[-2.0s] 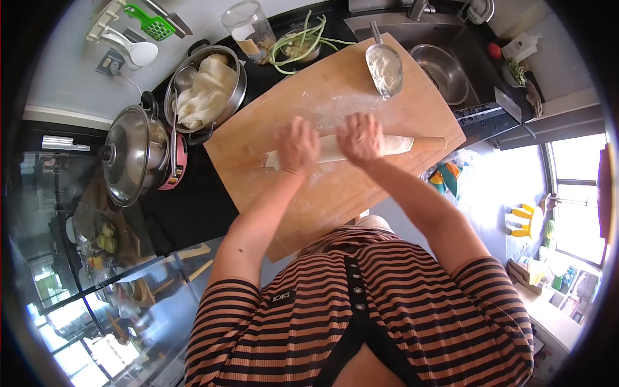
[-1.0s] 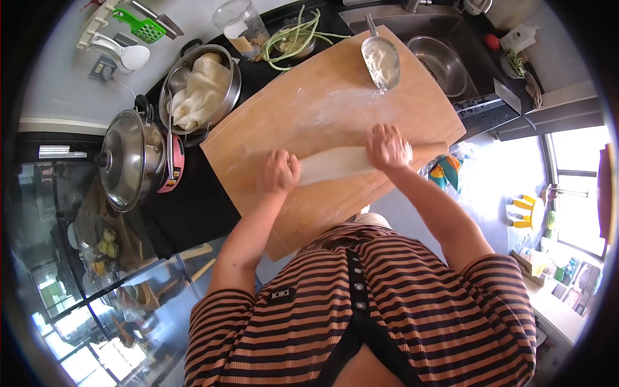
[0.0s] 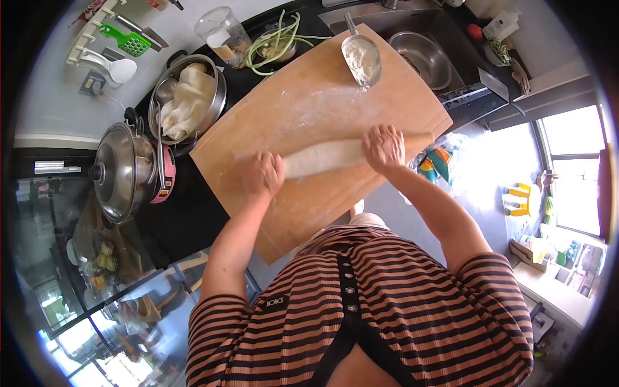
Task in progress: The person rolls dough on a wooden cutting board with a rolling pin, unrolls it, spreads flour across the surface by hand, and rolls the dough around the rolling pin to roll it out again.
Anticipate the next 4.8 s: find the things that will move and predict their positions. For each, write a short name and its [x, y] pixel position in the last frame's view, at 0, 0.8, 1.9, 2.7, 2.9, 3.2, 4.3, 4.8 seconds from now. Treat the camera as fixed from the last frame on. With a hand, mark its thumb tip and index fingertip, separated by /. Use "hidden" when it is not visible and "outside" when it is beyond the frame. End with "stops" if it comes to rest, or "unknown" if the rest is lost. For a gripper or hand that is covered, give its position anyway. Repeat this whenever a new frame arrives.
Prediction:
long wooden rolling pin: [325, 157] [325, 138] [324, 149] [329, 172] [325, 154] [321, 146] [325, 152] [319, 130]
sheet of dough: [323, 157] [321, 139] [321, 149] [326, 172] [321, 155] [318, 148] [321, 153] [317, 133]
left hand: [278, 158]/[270, 164] [315, 126]/[310, 123] [310, 136]/[303, 135] [283, 172]/[278, 178] [280, 152]/[276, 156] [290, 131]/[286, 133] [272, 143]/[266, 147] [303, 108]/[291, 101]
right hand: [363, 138]/[372, 137] [320, 127]/[329, 122] [325, 131]/[333, 128] [359, 149]/[369, 149] [350, 125]/[359, 127] [328, 126]/[336, 121] [350, 122]/[359, 120] [312, 102]/[322, 95]

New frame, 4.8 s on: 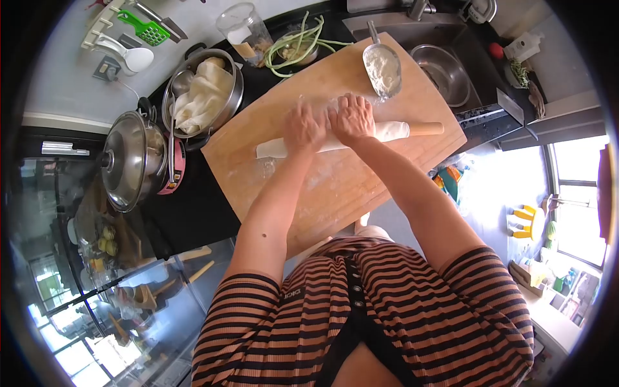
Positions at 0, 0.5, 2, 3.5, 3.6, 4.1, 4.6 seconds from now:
long wooden rolling pin: [335, 138] [336, 154] [341, 168] [383, 151] [386, 143] [359, 174] [390, 178]
sheet of dough: [332, 141] [329, 151] [324, 138] [316, 155] [323, 151] [336, 143] [335, 150]
left hand: [320, 116]/[308, 106] [303, 134]/[296, 124] [281, 111]/[275, 115] [298, 206]/[301, 203] [317, 204]/[320, 203] [309, 196]/[316, 203] [366, 98]/[362, 100]
right hand: [330, 110]/[341, 104] [343, 167]/[340, 146] [366, 169]/[363, 156] [452, 202]/[455, 197] [449, 201]/[454, 196] [426, 187]/[428, 182] [445, 185]/[449, 182]

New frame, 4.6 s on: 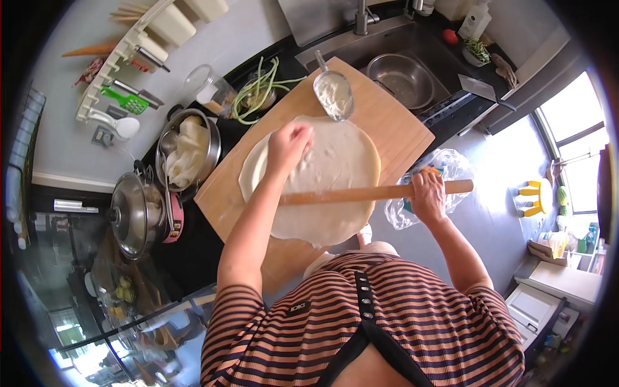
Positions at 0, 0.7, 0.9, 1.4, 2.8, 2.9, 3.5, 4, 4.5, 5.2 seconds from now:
long wooden rolling pin: [358, 194] [381, 198] [370, 208] [357, 239] [350, 233] [348, 236] [344, 240] [347, 237] [341, 248] [323, 197]
left hand: [310, 128]/[310, 131] [340, 94]/[340, 94] [329, 134]/[329, 135] [353, 197]/[355, 167] [272, 179]/[259, 158] [269, 179]/[254, 159] [291, 203]/[291, 175] [324, 150]/[316, 125] [303, 169]/[296, 143] [294, 202]/[294, 183]
right hand: [415, 188]/[417, 184] [422, 191]/[426, 186] [420, 196]/[423, 192] [407, 232]/[408, 227] [406, 227]/[406, 223] [405, 228]/[406, 223] [400, 233]/[401, 228] [400, 232]/[401, 228] [392, 235]/[394, 233] [368, 195]/[365, 189]

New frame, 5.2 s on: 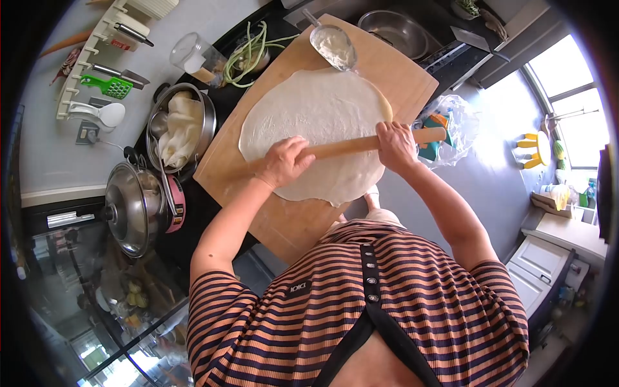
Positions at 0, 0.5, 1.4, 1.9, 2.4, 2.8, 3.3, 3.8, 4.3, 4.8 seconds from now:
long wooden rolling pin: [339, 148] [334, 135] [326, 131] [328, 149] [333, 166] [338, 180] [323, 136] [336, 173] [319, 153] [313, 131]
sheet of dough: [315, 134] [315, 134] [315, 110] [313, 117] [314, 124] [316, 136] [313, 119] [322, 155] [314, 142] [308, 130]
left hand: [307, 158]/[305, 137] [313, 147]/[310, 128] [298, 121]/[290, 104] [312, 164]/[305, 140] [315, 182]/[314, 160] [326, 196]/[321, 175] [271, 149]/[261, 141] [282, 195]/[275, 193] [302, 150]/[294, 144] [271, 131]/[266, 134]
right hand: [384, 141]/[382, 135] [386, 174]/[397, 164] [360, 110]/[361, 111] [346, 156]/[343, 137] [342, 179]/[339, 159] [347, 190]/[344, 169] [355, 124]/[363, 109] [367, 155]/[375, 147] [317, 139]/[320, 124] [322, 101]/[331, 94]

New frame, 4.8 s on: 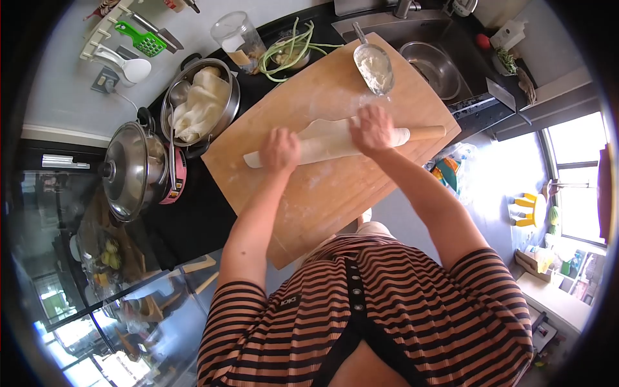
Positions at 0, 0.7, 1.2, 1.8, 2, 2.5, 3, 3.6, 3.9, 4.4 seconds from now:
long wooden rolling pin: [334, 145] [339, 160] [339, 142] [348, 175] [341, 159] [339, 141] [342, 165] [339, 159] [339, 144] [345, 179]
sheet of dough: [326, 141] [334, 158] [329, 143] [340, 176] [335, 161] [331, 144] [335, 167] [334, 161] [330, 147] [338, 175]
left hand: [293, 133]/[287, 135] [284, 153]/[279, 158] [327, 122]/[322, 127] [294, 175]/[288, 180] [289, 153]/[283, 157] [323, 127]/[318, 130] [279, 166]/[275, 175] [322, 145]/[315, 145] [318, 123]/[312, 126] [279, 177]/[274, 183]
right hand: [351, 119]/[361, 114] [372, 130]/[380, 128] [329, 116]/[337, 112] [378, 155]/[388, 152] [370, 129]/[379, 126] [328, 126]/[337, 121] [378, 143]/[386, 143] [335, 146]/[343, 136] [327, 122]/[335, 115] [386, 156]/[393, 150]

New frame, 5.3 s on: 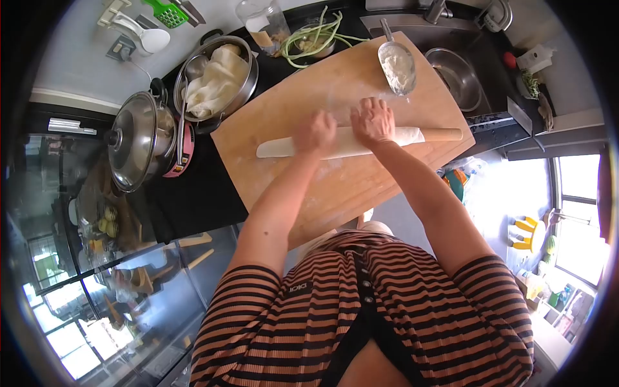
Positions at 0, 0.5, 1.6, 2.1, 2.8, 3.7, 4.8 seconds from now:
long wooden rolling pin: [346, 142] [353, 170] [352, 132] [354, 149] [353, 140] [356, 165] [356, 165]
sheet of dough: [341, 142] [345, 171] [345, 133] [348, 149] [344, 139] [348, 160] [349, 166]
left hand: [325, 117]/[322, 124] [295, 162]/[290, 168] [289, 129]/[283, 135] [294, 133]/[289, 136] [285, 129]/[278, 132] [311, 171]/[296, 148] [296, 163]/[288, 166]
right hand: [355, 111]/[365, 106] [388, 146]/[397, 150] [390, 112]/[397, 117] [392, 120]/[399, 120] [392, 120]/[402, 117] [379, 158]/[387, 139] [398, 153]/[404, 152]

